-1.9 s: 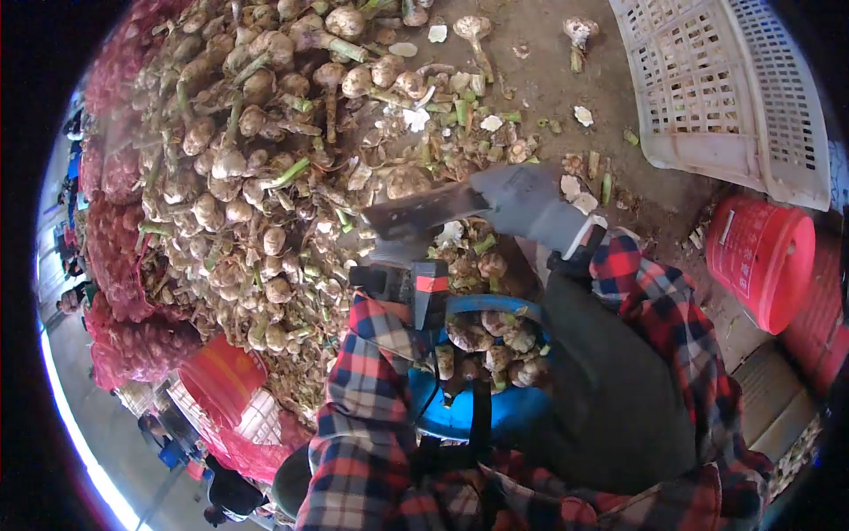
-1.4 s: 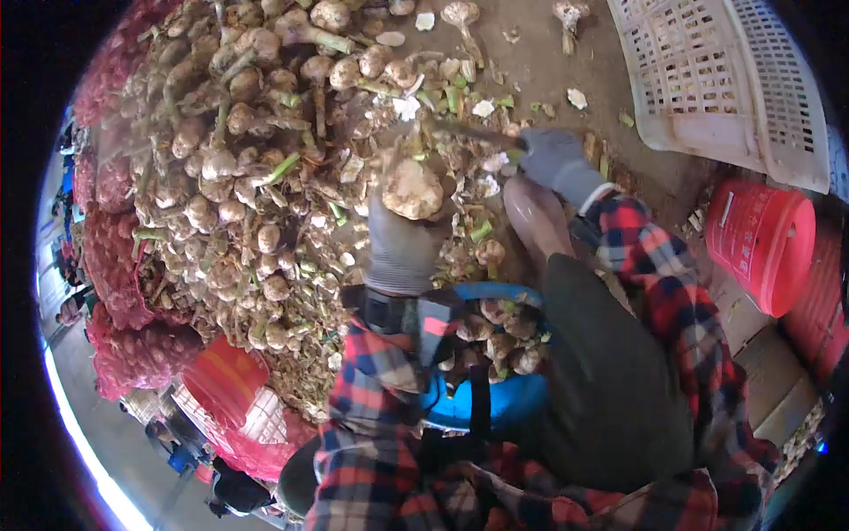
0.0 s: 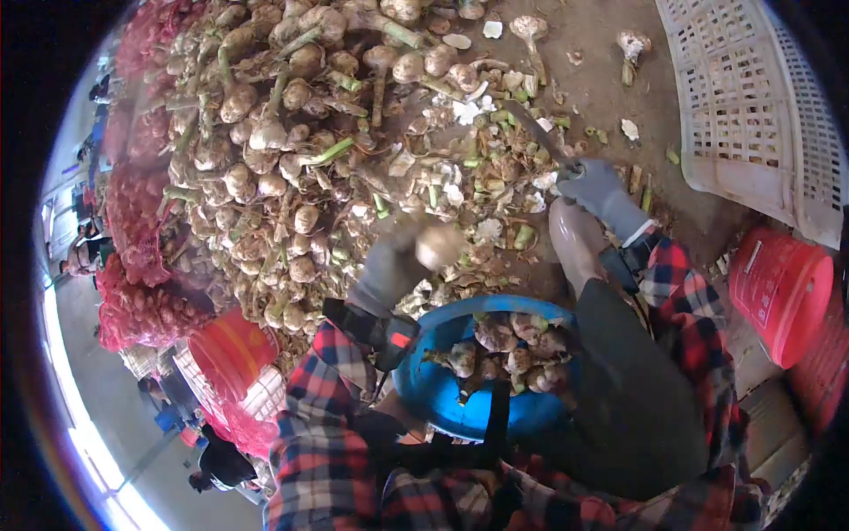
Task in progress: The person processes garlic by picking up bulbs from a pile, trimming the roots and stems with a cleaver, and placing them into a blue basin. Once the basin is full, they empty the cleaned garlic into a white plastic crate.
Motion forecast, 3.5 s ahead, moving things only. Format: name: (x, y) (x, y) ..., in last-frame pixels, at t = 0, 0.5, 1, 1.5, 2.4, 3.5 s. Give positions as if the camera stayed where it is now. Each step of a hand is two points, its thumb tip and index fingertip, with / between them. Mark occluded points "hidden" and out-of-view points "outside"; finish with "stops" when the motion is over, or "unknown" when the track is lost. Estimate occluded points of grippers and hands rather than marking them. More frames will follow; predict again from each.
cleaver: (533, 130) (497, 157) (499, 166) (458, 170) (424, 204) (455, 129)
garlic bulb: (438, 246) (454, 264) hidden hidden hidden hidden
garlic bulb: hidden hidden (368, 167) (416, 177) (434, 174) (481, 215)
left hand: (424, 238)/(439, 228) (445, 262)/(455, 244) (381, 190)/(364, 188) (449, 192)/(441, 180) (453, 210)/(453, 192) (468, 198)/(480, 181)
right hand: (565, 186)/(571, 173) (540, 188)/(545, 167) (548, 188)/(559, 176) (512, 202)/(510, 187) (501, 206)/(498, 189) (497, 185)/(495, 167)

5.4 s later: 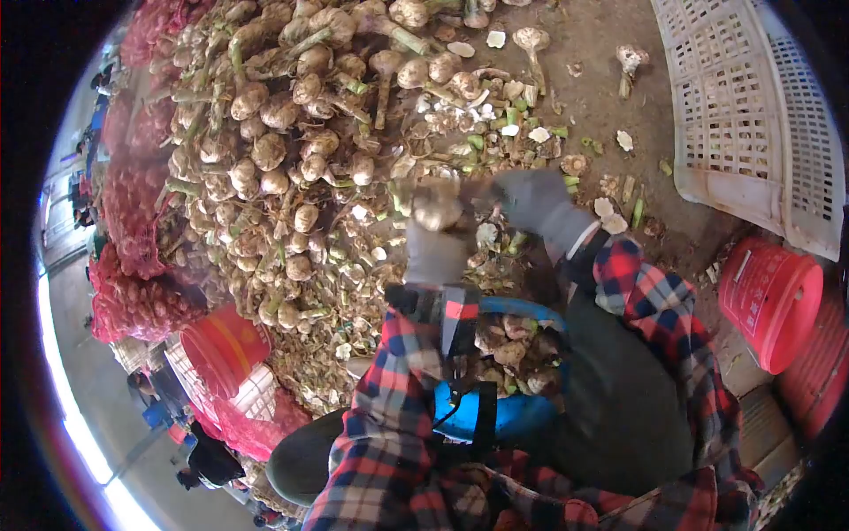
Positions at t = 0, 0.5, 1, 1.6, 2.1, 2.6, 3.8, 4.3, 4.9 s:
cleaver: (467, 189) (507, 151) (456, 169) (507, 157) (419, 233) (506, 153) (470, 185) (438, 221) (499, 166)
garlic bulb: (435, 206) (457, 343) hidden hidden hidden hidden hidden hidden hidden
garlic bulb: (361, 169) (361, 169) (408, 233) (410, 211) (423, 208) (522, 344) hidden hidden hidden
left hand: (463, 218)/(461, 204) (318, 186)/(325, 159) (387, 216)/(412, 216) (415, 207)/(419, 194) (453, 230)/(444, 215) (463, 260)/(457, 236) (410, 201)/(436, 192) (472, 223)/(465, 206) (353, 195)/(349, 180)
right hand: (521, 201)/(514, 183) (540, 189)/(549, 168) (500, 202)/(502, 180) (542, 193)/(546, 175) (485, 226)/(480, 210) (541, 187)/(547, 169) (533, 203)/(533, 190) (497, 223)/(490, 206) (541, 196)/(548, 178)

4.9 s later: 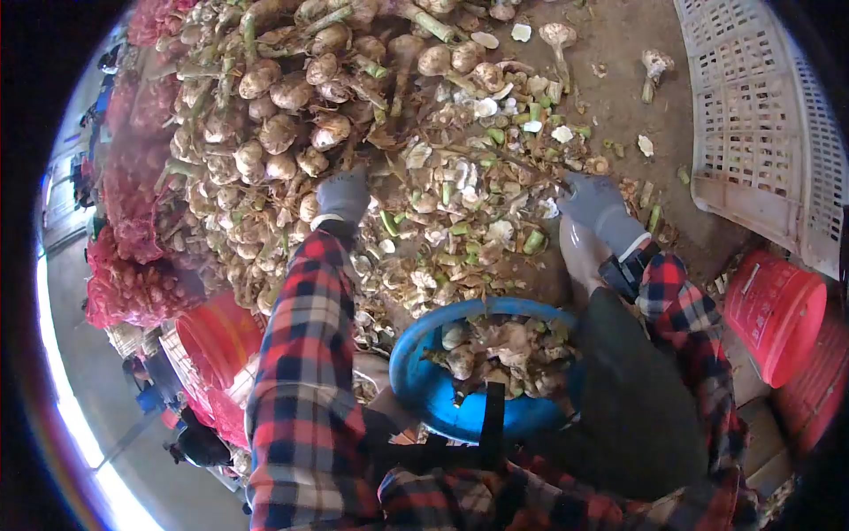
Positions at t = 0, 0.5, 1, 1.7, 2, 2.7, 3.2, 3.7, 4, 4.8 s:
cleaver: (520, 162) (520, 167) (534, 152) (482, 175) (542, 155) (486, 132) (441, 203) (570, 144) (564, 88) (530, 153)
garlic bulb: hidden (354, 190) (441, 210) (456, 202) hidden hidden hidden hidden hidden hidden
garlic bulb: (405, 49) (405, 49) (405, 49) (405, 49) (405, 49) (492, 152) (452, 171) (452, 184) (530, 175) hidden
garlic bulb: hidden hidden hidden hidden hidden (394, 143) (394, 143) (394, 143) (394, 143) (442, 179)
left hand: (364, 183)/(361, 168) (371, 199)/(369, 185) (456, 210)/(455, 194) (478, 214)/(481, 206) (465, 202)/(449, 181) (485, 211)/(475, 184) (457, 202)/(460, 188) (491, 214)/(479, 174) (463, 178)/(443, 155) (389, 140)/(392, 149)
right hand: (562, 196)/(569, 178) (563, 203)/(566, 185) (572, 192)/(570, 178) (531, 197)/(534, 184) (575, 190)/(583, 175) (526, 193)/(526, 186) (515, 211)/(510, 195) (577, 179)/(598, 165) (547, 152)/(533, 160) (568, 192)/(574, 175)

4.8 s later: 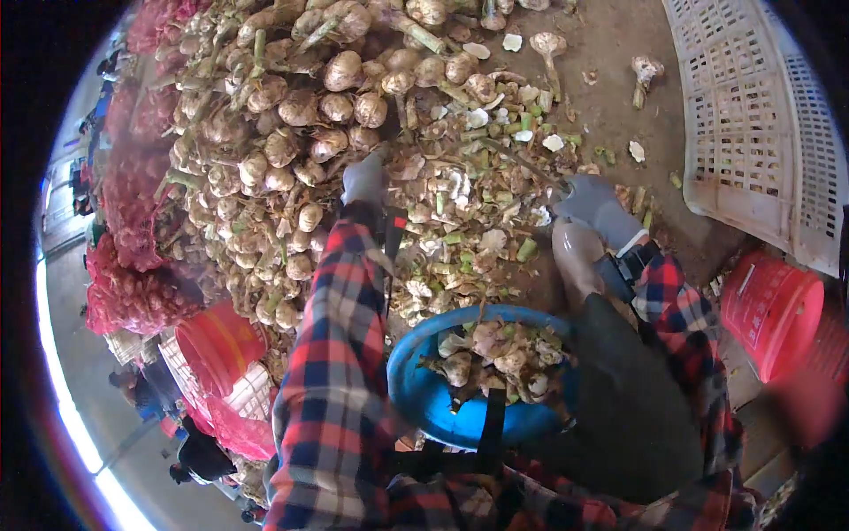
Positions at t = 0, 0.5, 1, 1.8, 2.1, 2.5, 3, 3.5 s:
cleaver: (521, 162) (444, 187) (450, 224) (549, 139) (538, 146) (521, 130) (451, 192) (507, 175)
garlic bulb: (434, 190) (463, 213) (438, 195) (439, 264) hidden hidden hidden hidden
garlic bulb: (398, 82) (398, 82) (398, 82) (398, 82) (398, 82) (427, 72) (468, 162) (524, 185)
left hand: (384, 151)/(387, 160) (475, 209)/(472, 205) (464, 216)/(458, 197) (451, 244)/(448, 219) (432, 165)/(418, 158) (420, 145)/(414, 139) (465, 205)/(462, 187) (503, 214)/(493, 194)
right hand: (559, 200)/(565, 183) (513, 203)/(512, 188) (517, 220)/(517, 207) (583, 177)/(589, 169) (563, 184)/(570, 170) (546, 185)/(554, 172) (521, 206)/(520, 193) (562, 204)/(557, 191)

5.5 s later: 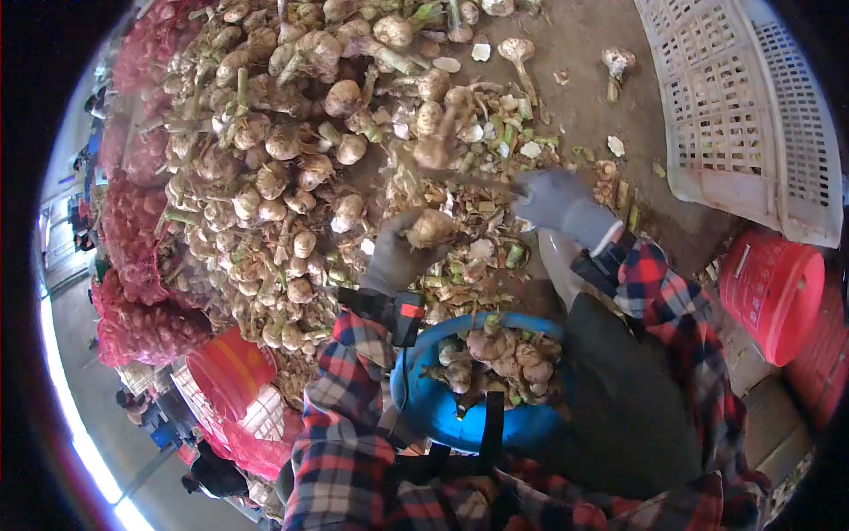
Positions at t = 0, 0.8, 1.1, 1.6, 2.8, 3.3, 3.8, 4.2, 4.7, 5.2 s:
cleaver: (464, 181) (427, 239) (470, 184) (516, 167) (443, 225) (531, 159) (489, 164) (530, 159) (433, 241) (517, 167)
garlic bulb: (431, 228) (430, 205) (438, 223) (501, 399) hidden hidden hidden hidden hidden hidden
garlic bulb: (431, 151) (431, 151) (431, 151) hidden (438, 203) (499, 353) hidden hidden hidden hidden
garlic bulb: hidden (359, 182) (359, 182) (359, 182) (359, 182) (359, 182) (417, 208) (427, 214) (432, 203) (437, 239)
left hand: (434, 237)/(435, 217) (465, 238)/(453, 218) (473, 232)/(469, 218) (440, 164)/(418, 150) (468, 232)/(462, 220) (449, 272)/(450, 237) (405, 196)/(406, 186) (395, 203)/(430, 192) (471, 230)/(463, 211) (463, 239)/(468, 231)
right hand: (522, 202)/(523, 189) (493, 235)/(486, 219) (529, 206)/(526, 192) (546, 196)/(551, 176) (505, 226)/(499, 211) (552, 189)/(562, 172) (530, 196)/(528, 175) (549, 191)/(554, 182) (497, 235)/(489, 216) (550, 193)/(553, 183)

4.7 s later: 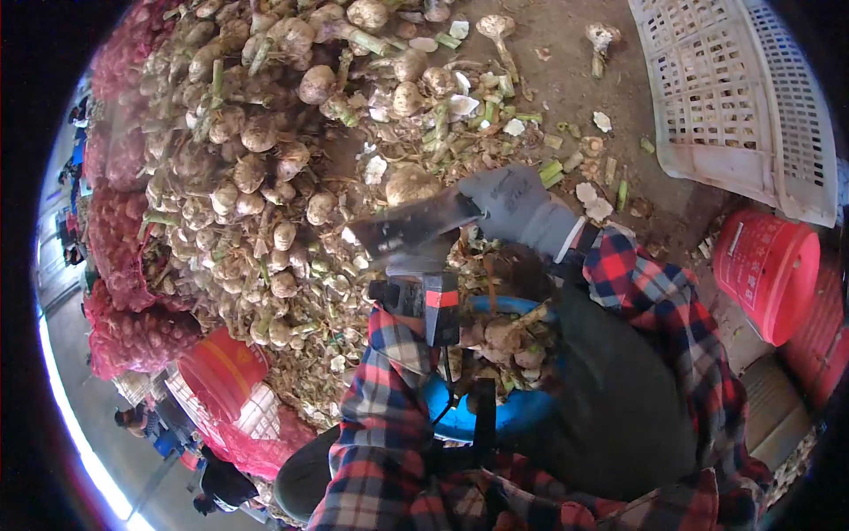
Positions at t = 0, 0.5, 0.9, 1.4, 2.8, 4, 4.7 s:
cleaver: (413, 224) (500, 145) (510, 141) (444, 163) (498, 136) (520, 133) (417, 186)
garlic bulb: (411, 186) (418, 222) (526, 368) hidden hidden hidden hidden
garlic bulb: (321, 207) (321, 207) (316, 208) (390, 220) (407, 229) hidden hidden
garlic bulb: (317, 84) (317, 84) (317, 84) (317, 84) (317, 84) (333, 93) (418, 163)
left hand: (453, 212)/(445, 192) (444, 220)/(449, 212) (327, 204)/(330, 221) (396, 217)/(400, 206) (437, 234)/(432, 217) (353, 134)/(356, 132) (437, 199)/(441, 188)
right hand: (480, 215)/(471, 195) (535, 170)/(538, 160) (540, 175)/(546, 150) (502, 185)/(500, 167) (549, 162)/(549, 154) (539, 164)/(542, 158) (485, 186)/(483, 177)

